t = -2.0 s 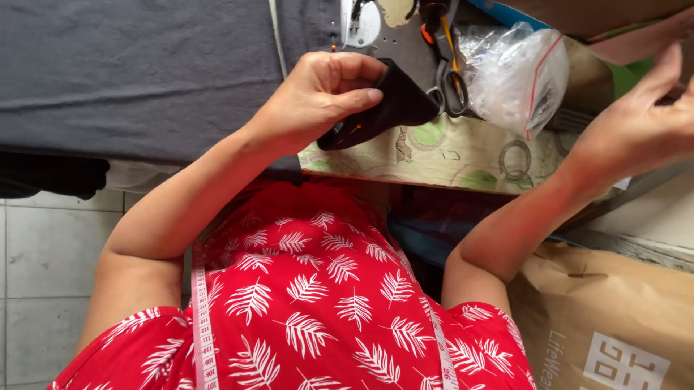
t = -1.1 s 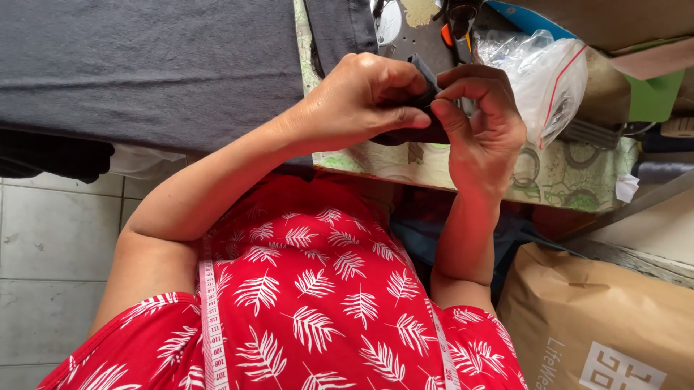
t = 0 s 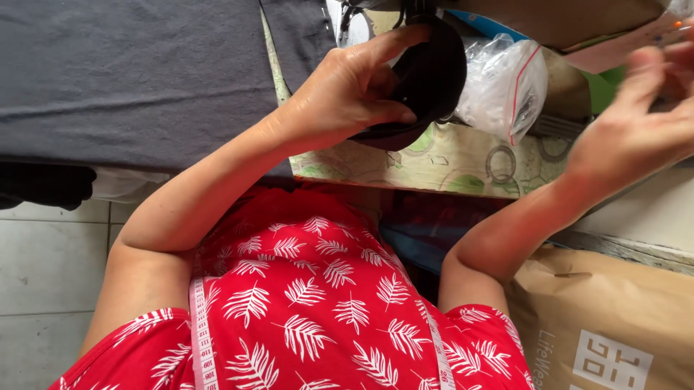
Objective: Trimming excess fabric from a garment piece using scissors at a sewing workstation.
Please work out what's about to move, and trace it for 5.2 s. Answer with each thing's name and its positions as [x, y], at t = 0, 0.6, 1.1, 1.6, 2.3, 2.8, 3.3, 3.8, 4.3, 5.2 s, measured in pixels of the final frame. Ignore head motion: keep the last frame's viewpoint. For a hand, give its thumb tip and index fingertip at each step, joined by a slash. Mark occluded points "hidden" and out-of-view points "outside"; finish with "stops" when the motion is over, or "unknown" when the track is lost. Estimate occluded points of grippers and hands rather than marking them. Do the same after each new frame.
dark gray fabric strip: [425, 85] [393, 63] [409, 119] [443, 87] [384, 113] [397, 107] [379, 106] [378, 109] [369, 88] [347, 120]
left hand: [404, 120]/[432, 38] [431, 107]/[451, 85] [390, 131]/[405, 84] [411, 134]/[424, 119] [378, 114]/[397, 70] [358, 135]/[353, 122] [368, 129]/[363, 98] [370, 142]/[361, 127] [348, 104]/[354, 63] [348, 121]/[365, 34]
right hand: [629, 53]/[631, 39] [429, 102]/[442, 96] [435, 102]/[445, 101] outside [465, 95]/[478, 71] [456, 80]/[462, 88] [465, 89]/[441, 66] [421, 95]/[431, 93] [691, 53]/[676, 64] [357, 96]/[366, 87]

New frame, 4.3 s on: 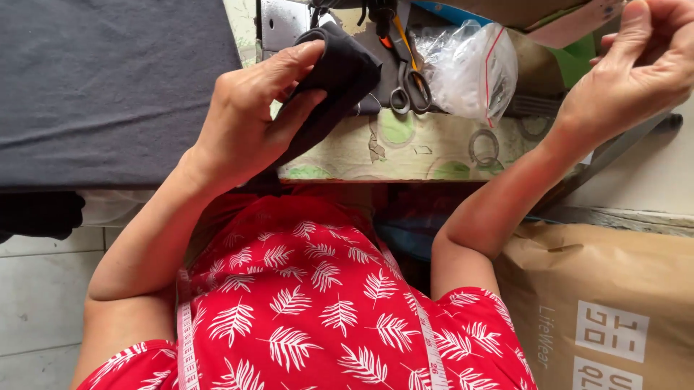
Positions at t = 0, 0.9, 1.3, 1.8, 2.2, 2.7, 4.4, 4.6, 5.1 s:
dark gray fabric strip: [336, 76] [319, 112] [327, 114] [320, 96] [335, 89] [327, 88] [313, 78] [326, 116] [387, 74]
left hand: [318, 95]/[317, 52] [321, 113]/[324, 22] [330, 120]/[335, 30] [308, 128]/[297, 83] [323, 123]/[317, 103] [321, 108]/[308, 82] [324, 131]/[322, 127] [304, 143]/[295, 87] [170, 64]/[131, 45]
right hand: [645, 6]/[633, 19] [327, 87]/[334, 76] [335, 89]/[343, 83] [491, 54]/[489, 58] outside/[634, 20] unknown

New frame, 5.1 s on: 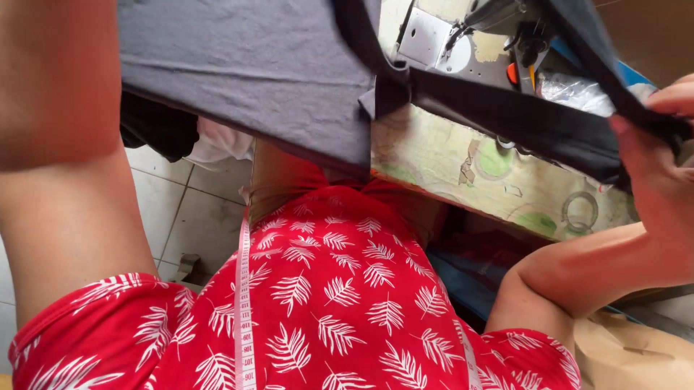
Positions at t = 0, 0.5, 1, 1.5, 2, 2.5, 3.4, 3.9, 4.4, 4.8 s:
dark gray fabric strip: [510, 114] [491, 63] [349, 112] [344, 109] [338, 106] [355, 126] [353, 133] [348, 145] [355, 148] [359, 150]
black-handled scissors: [517, 117] [517, 117] [517, 117] [517, 117] [517, 117] [517, 117] [517, 117] [521, 117] [484, 164] [450, 208]
left hand: [322, 52]/[300, 29] [262, 69]/[242, 62] [238, 116]/[219, 120] unknown
right hand: [627, 112]/[646, 113] [525, 181]/[535, 180] [365, 214]/[351, 202] [340, 75]/[325, 59] [312, 10]/[313, 5] [378, 90]/[384, 71] [377, 159]/[373, 154] [515, 131]/[530, 124] [599, 172]/[574, 162] [444, 267]/[453, 281]

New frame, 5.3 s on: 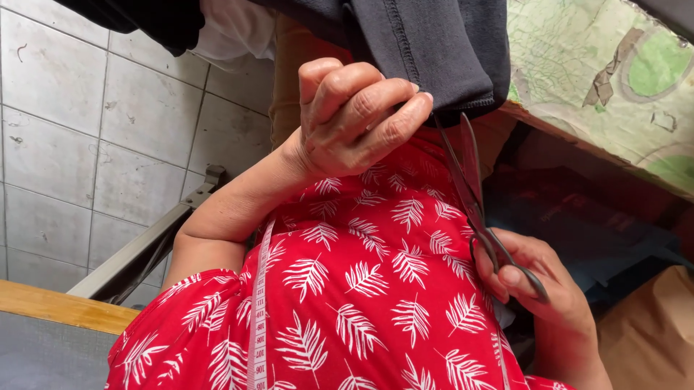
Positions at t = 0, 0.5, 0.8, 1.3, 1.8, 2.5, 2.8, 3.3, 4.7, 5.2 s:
dark gray fabric strip: [436, 56] [431, 55] [433, 59] [434, 64] [435, 67] [427, 68] [430, 67] [434, 67] [408, 34] outside
black-handled scissors: [477, 211] [467, 191] [463, 185] [458, 183] [450, 185] [442, 187] [447, 177] [442, 180] [492, 213] [485, 129]
left hand: [410, 98]/[424, 98] [414, 114]/[427, 115] [417, 116]/[428, 120] [414, 117]/[426, 121] [412, 120]/[425, 122] [408, 123]/[421, 130] [416, 129]/[428, 131] [412, 123]/[427, 133] outside outside
right hand: [504, 271]/[497, 284] [493, 248]/[472, 255] [486, 240]/[470, 253] [467, 238]/[478, 257] [452, 239]/[464, 251] [447, 236]/[455, 249] [459, 231]/[461, 244] [444, 235]/[451, 246] [514, 286]/[496, 254] [503, 211]/[473, 193]

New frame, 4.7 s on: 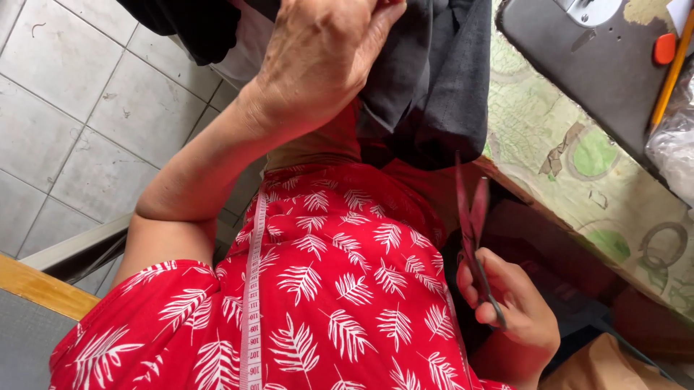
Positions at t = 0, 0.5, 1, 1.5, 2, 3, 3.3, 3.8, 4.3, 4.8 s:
dark gray fabric strip: [428, 81] [465, 53] [449, 66] [451, 72] [457, 62] [461, 73] [459, 68] [468, 71] [470, 67] [473, 65]
black-handled scissors: [473, 244] [480, 164] [474, 160] [479, 168] [479, 166] [466, 164] [464, 164] [467, 157] [464, 159] [467, 152]
left hand: [401, 8]/[378, 12] outside/[456, 0] [446, 50]/outside [447, 61]/[489, 6] [469, 69]/outside [461, 95]/[513, 16] [470, 91]/[508, 23] [467, 104]/[515, 19] [483, 89]/[515, 23] [469, 107]/[518, 1]
right hand: [485, 314]/[469, 290] [486, 235]/[459, 223] [488, 222]/[460, 223] [503, 226]/[470, 229] [495, 223]/[464, 222] [447, 220]/[450, 228] [446, 220]/[449, 227] [446, 213]/[448, 222] [439, 211]/[443, 221] [438, 205]/[445, 216]

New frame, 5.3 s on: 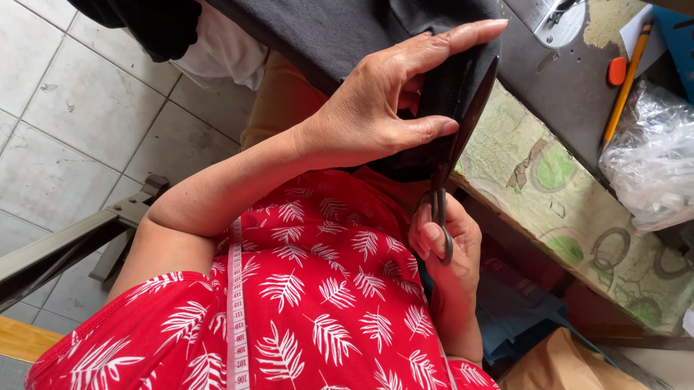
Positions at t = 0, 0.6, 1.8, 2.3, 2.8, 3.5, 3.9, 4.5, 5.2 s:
dark gray fabric strip: [450, 85] [489, 79] hidden hidden [469, 102] [497, 124] [497, 124] [497, 124] [483, 142]
black-handled scissors: [447, 168] [492, 163] outside [634, 218] [464, 222] [463, 222] [461, 223] [457, 233] [440, 231]
left hand: [452, 129]/[493, 28] [429, 67]/[497, 41] unknown
right hand: [428, 225]/[427, 232] [450, 229]/[451, 236] outside/[681, 325] [527, 267]/[573, 233] [441, 273]/[446, 278] [438, 270]/[440, 274] [437, 272]/[438, 279] [437, 281]/[444, 289] [422, 280]/[432, 289]

